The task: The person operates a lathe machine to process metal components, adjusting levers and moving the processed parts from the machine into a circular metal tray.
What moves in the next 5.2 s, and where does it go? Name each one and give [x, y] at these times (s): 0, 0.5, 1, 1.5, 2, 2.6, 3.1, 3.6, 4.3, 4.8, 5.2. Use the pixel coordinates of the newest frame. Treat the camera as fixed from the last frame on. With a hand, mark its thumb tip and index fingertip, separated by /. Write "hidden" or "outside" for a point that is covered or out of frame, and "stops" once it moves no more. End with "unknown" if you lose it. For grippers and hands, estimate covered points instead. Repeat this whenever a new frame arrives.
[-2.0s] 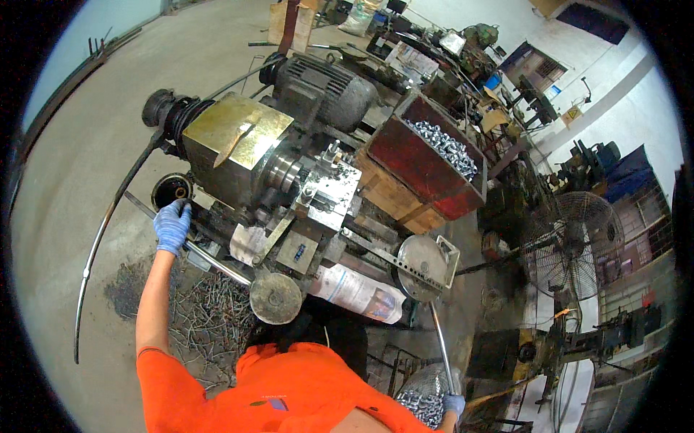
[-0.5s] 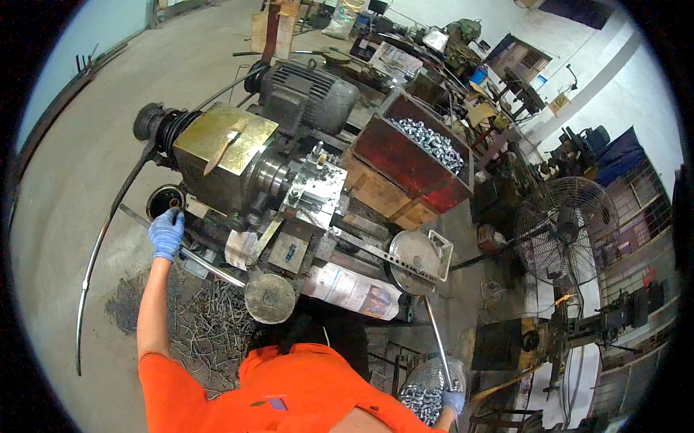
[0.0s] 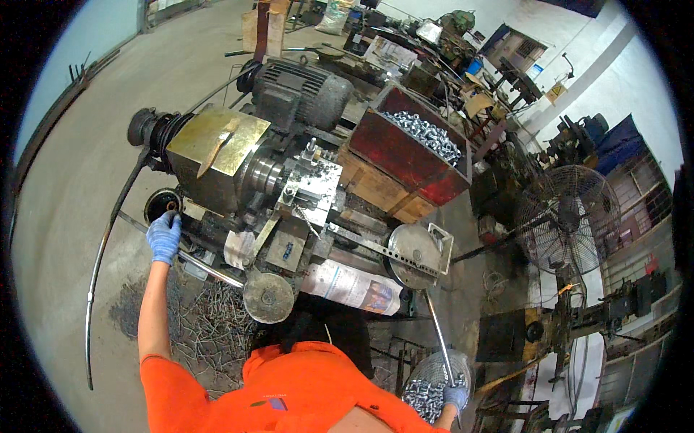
long curved metal lever: [103, 247] [103, 247] [103, 247] [103, 247] [103, 247] [103, 247] [103, 247] [103, 247] [109, 249] [127, 251] [122, 258]
straight steel feed lever: [440, 338] [439, 339] [439, 339] [440, 324] [464, 261] [482, 271] stops
right hand: [448, 387]/[458, 389] [445, 390]/[454, 393] [444, 390]/[453, 394] [438, 335]/[453, 333] [447, 264]/[454, 261] [358, 268]/[363, 270] [384, 349]/[393, 350] [407, 312]/[412, 313] [265, 199]/[283, 184] [273, 192]/[291, 185] [411, 151]/[429, 128]

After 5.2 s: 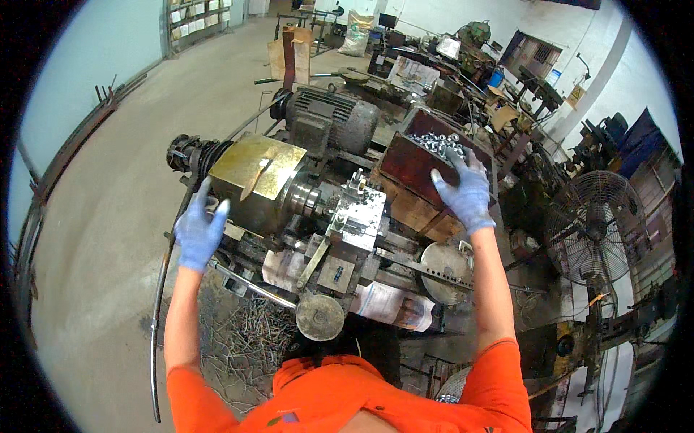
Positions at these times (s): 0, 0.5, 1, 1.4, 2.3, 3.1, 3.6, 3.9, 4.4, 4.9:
wooden-handled brush: [258, 173] [312, 203] [296, 207] [252, 160] [259, 172] stops
long curved metal lever: [163, 276] [163, 276] [163, 276] [163, 276] [163, 276] [163, 276] [165, 250] [156, 249] [144, 247] [133, 245]
left hand: [226, 205]/[208, 182] [301, 220]/[299, 208] [288, 221]/[286, 210] [236, 182]/[231, 170] [207, 200]/[202, 189] [151, 259]/[147, 255] [137, 297]/[134, 295] [160, 293]/[158, 302] [131, 313]/[128, 325] [107, 286]/[105, 277]
right hand: [439, 173]/[455, 151] [433, 301]/[438, 293] [440, 314]/[444, 310] [450, 340]/[453, 343] [472, 381]/[475, 388] [353, 249]/[359, 233] [291, 222]/[297, 210] [267, 195]/[277, 192] [274, 207]/[280, 206] [297, 204]/[316, 207]

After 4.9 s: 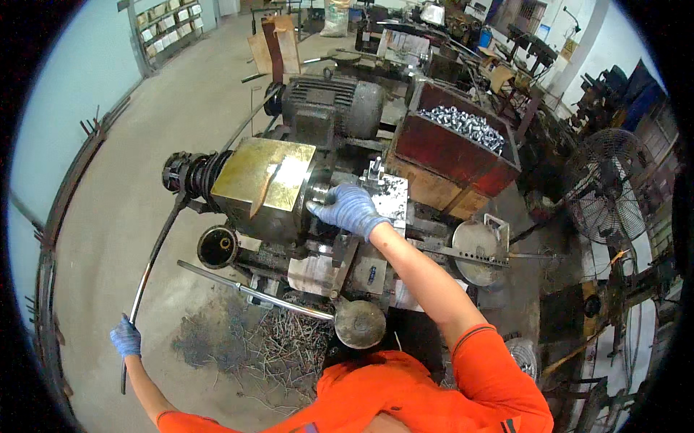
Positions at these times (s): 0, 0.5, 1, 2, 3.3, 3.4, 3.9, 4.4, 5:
long curved metal lever: [143, 284] [158, 299] stops
straight steel feed lever: [531, 255] [531, 255] [519, 257] [510, 319] [504, 331] [504, 329] [506, 327] [505, 327] [502, 331]
left hand: [127, 325]/[123, 317] [225, 301]/[223, 301] [230, 297]/[224, 291] [241, 256]/[233, 258] [237, 255]/[229, 255] stops
right hand: [311, 207]/[330, 205] [449, 228]/[456, 226] [515, 261]/[521, 259] [526, 364]/[533, 366] [519, 373]/[524, 374] [518, 372]/[524, 373] [517, 371]/[525, 373] [516, 375]/[526, 375] [514, 376]/[522, 379]

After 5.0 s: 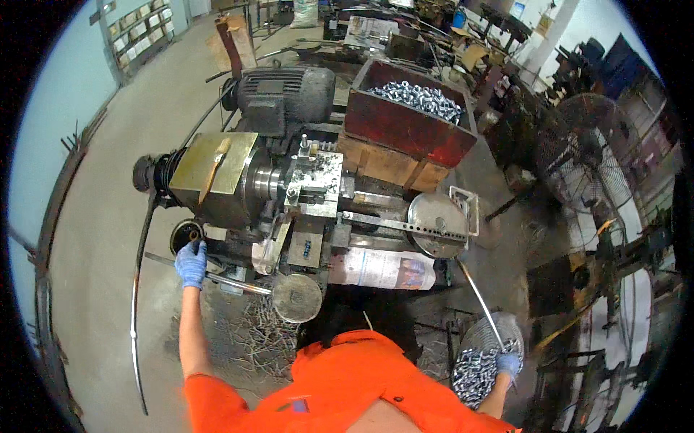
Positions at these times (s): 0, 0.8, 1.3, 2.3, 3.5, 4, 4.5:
long curved metal lever: [136, 287] [136, 287] [136, 287] [136, 287] [136, 287] [136, 287] [155, 310]
straight steel feed lever: [483, 305] [480, 309] [479, 311] [500, 243] [508, 238] stops
left hand: [203, 243]/[198, 243] [200, 243]/[197, 241] [198, 243]/[196, 243] [205, 246]/[202, 245] [234, 288]/[229, 286] [124, 277]/[121, 274] [173, 305]/[169, 318]
right hand: [500, 353]/[509, 355] [497, 357]/[504, 360] [491, 361]/[501, 362] [508, 249]/[523, 243] [467, 250]/[474, 252] [273, 198]/[291, 186] [277, 199]/[294, 186]

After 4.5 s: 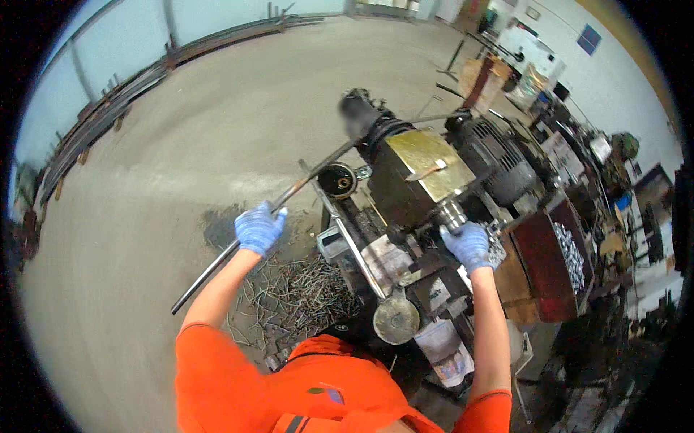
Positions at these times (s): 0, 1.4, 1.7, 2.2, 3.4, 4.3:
long curved metal lever: [278, 204] [362, 197] stops
small shiny metal fitting: hidden hidden hidden outside [463, 320] [453, 294]
left hand: [284, 212]/[267, 215] [372, 240]/[369, 236] [371, 238]/[367, 235] [375, 239]/[370, 236] [462, 312]/[470, 303] [451, 281]/[459, 280]
right hand: [441, 231]/[457, 235] outside outside outside [435, 342]/[447, 329] [432, 310]/[444, 304]

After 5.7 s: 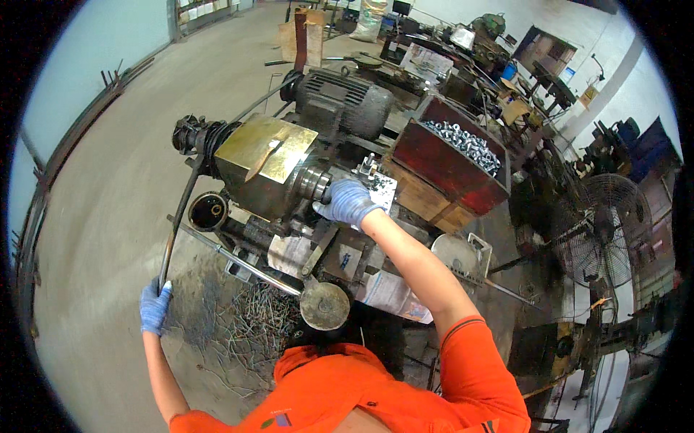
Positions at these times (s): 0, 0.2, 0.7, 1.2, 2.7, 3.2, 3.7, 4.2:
wooden-handled brush: [267, 154] [267, 154] [267, 154] [267, 154] [324, 206] [269, 154] stops
long curved metal lever: [166, 260] [162, 271] [142, 241] stops
left hand: [168, 283]/[166, 284] [165, 300]/[156, 297] [125, 275]/[122, 268] [173, 198]/[162, 181] [322, 213]/[315, 213] [261, 175]/[258, 160] [211, 266]/[213, 272] [232, 256]/[224, 260]
right hand: [316, 206]/[334, 198] [314, 209]/[333, 200] [317, 205]/[340, 202] [344, 232]/[354, 226] [413, 325]/[417, 323] [421, 317]/[425, 315] [444, 309]/[451, 308] [474, 309]/[473, 314]

